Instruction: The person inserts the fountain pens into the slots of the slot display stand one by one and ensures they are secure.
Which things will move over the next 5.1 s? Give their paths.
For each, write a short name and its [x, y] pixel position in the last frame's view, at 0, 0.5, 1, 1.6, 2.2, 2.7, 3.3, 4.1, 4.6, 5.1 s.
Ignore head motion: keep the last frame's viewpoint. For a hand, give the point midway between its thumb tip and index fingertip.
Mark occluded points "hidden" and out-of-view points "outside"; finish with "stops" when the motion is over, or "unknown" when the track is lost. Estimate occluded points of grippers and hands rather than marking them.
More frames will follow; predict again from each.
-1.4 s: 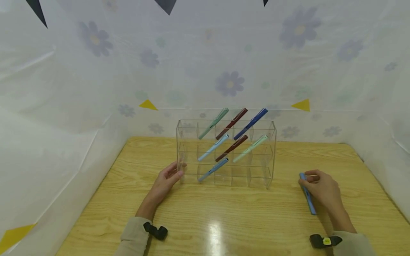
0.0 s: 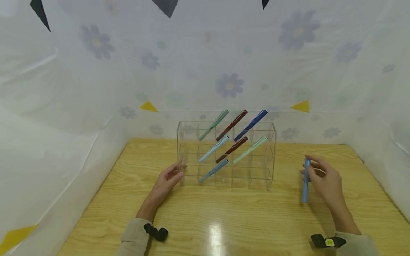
sky-blue fountain pen: [306, 181] [300, 176] [292, 168] [278, 156] [260, 155] [246, 158] [234, 166] [230, 170] stops
right hand: [309, 161] [304, 157] [297, 151] [287, 140] [273, 142] [260, 149] [246, 158] [243, 162] [246, 164] [248, 162]

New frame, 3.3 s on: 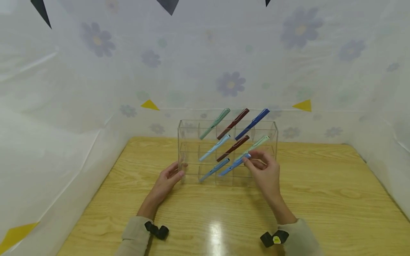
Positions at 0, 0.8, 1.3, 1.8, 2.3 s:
right hand: [248, 157] [244, 161] [247, 163] [250, 162] [262, 158]

